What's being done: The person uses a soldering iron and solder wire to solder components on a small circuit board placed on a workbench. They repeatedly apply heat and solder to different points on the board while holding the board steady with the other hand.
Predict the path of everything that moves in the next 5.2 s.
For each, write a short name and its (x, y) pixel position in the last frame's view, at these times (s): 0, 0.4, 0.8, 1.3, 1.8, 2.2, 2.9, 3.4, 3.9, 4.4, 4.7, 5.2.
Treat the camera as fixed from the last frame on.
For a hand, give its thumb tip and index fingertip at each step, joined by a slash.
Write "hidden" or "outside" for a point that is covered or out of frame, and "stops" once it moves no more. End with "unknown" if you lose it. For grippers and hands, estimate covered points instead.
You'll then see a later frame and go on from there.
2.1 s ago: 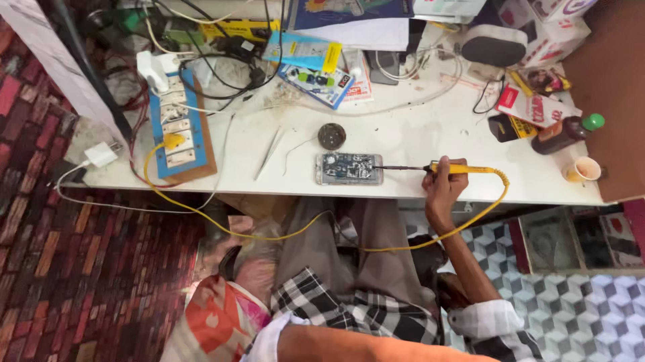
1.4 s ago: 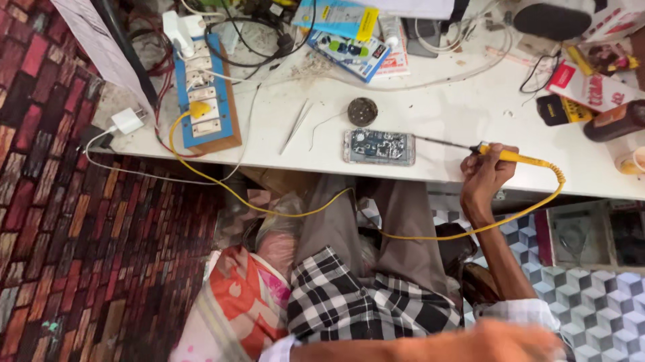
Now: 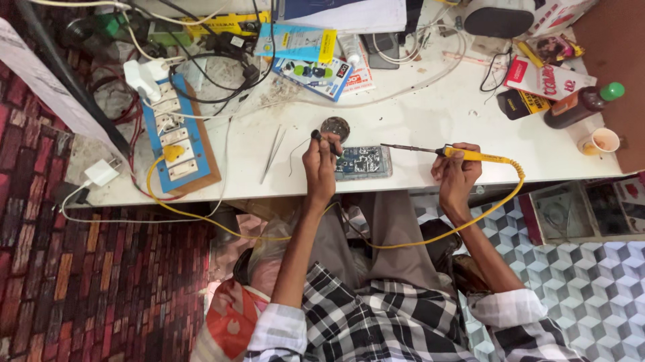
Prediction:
right hand: (461, 150)/(456, 147) (458, 146)/(456, 145) (453, 142)/(449, 142) (461, 132)/(460, 148) (456, 136)/(455, 139) (459, 145)/(454, 153) (447, 144)/(445, 153) (452, 144)/(449, 154) (451, 144)/(449, 153) stops

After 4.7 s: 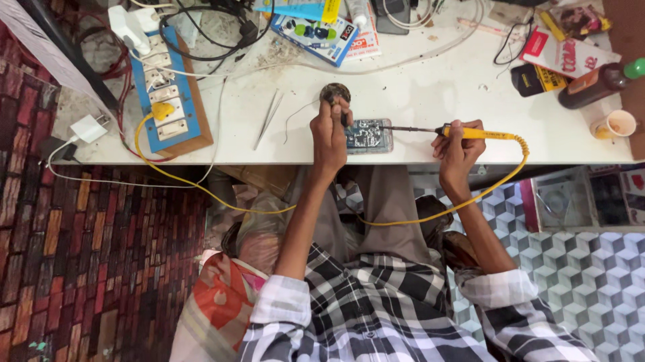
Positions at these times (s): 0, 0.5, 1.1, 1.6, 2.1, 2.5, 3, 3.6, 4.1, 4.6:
left hand: (336, 104)/(345, 107) (338, 103)/(348, 106) (343, 104)/(350, 110) (342, 103)/(349, 108) (343, 102)/(350, 108) (343, 103)/(349, 107) (342, 100)/(347, 103) (344, 110)/(352, 109) stops

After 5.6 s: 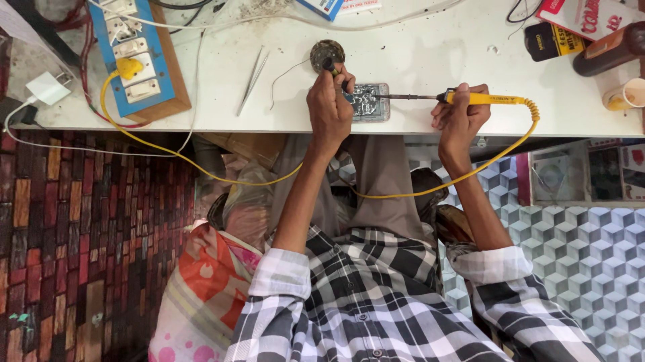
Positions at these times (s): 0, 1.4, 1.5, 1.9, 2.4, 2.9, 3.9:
small black screwdriver: (337, 76) (336, 76) (338, 77) (342, 77) (351, 79) (342, 84) (339, 81)
left hand: (338, 73)/(345, 73) (337, 73)/(343, 73) (338, 73)/(344, 71) (341, 77)/(348, 74) (346, 80)/(354, 79) (341, 88)/(350, 78) (339, 75)/(348, 75)

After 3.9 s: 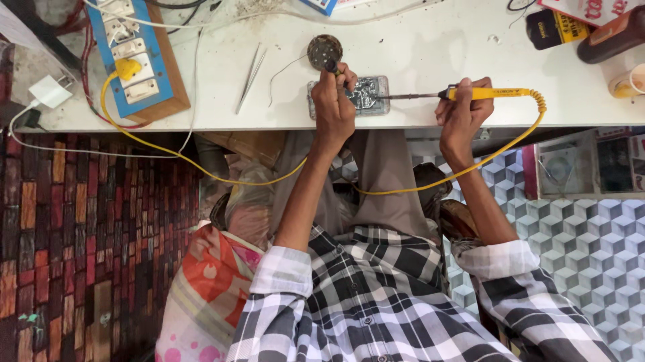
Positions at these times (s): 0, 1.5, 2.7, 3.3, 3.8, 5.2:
small black screwdriver: (339, 77) (338, 74) (341, 79) (342, 77) (338, 74) (356, 78)
left hand: (339, 71)/(348, 71) (338, 69)/(347, 71) (339, 78)/(349, 75) (341, 72)/(349, 72) (338, 70)/(347, 68) (354, 84)/(363, 75)

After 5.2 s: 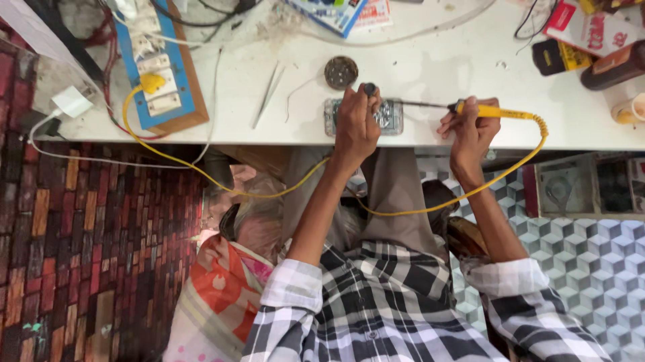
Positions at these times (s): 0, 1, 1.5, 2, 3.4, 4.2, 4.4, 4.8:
small black screwdriver: (371, 97) (358, 96) (361, 99) (351, 100) (345, 97) stops
left hand: (369, 102)/(377, 93) (355, 99)/(364, 96) (358, 107)/(366, 99) (351, 102)/(359, 96) (346, 97)/(354, 95) (345, 103)/(353, 97) (345, 107)/(352, 94) (343, 99)/(351, 95)

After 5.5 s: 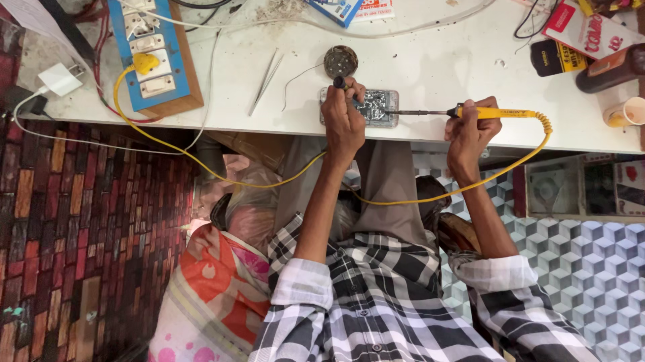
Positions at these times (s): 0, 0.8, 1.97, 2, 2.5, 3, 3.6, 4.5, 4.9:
yellow soldering iron: (461, 112) (465, 113) (481, 96) (480, 99) (482, 101) (468, 102) (463, 107) stops
small black screwdriver: (347, 90) (340, 91) (352, 92) (352, 93) (348, 90) (345, 88) (350, 81) (348, 81) (354, 78)
left hand: (347, 95)/(355, 89) (343, 87)/(352, 91) (353, 89)/(360, 89) (353, 89)/(360, 90) (349, 89)/(356, 87) (347, 86)/(354, 88) (352, 78)/(360, 81) (350, 77)/(356, 79) (355, 72)/(362, 76)
right hand: (471, 100)/(467, 114) (478, 102)/(473, 110) (484, 96)/(487, 96) (487, 96)/(486, 98) (489, 97)/(486, 103) (476, 95)/(471, 109) stops

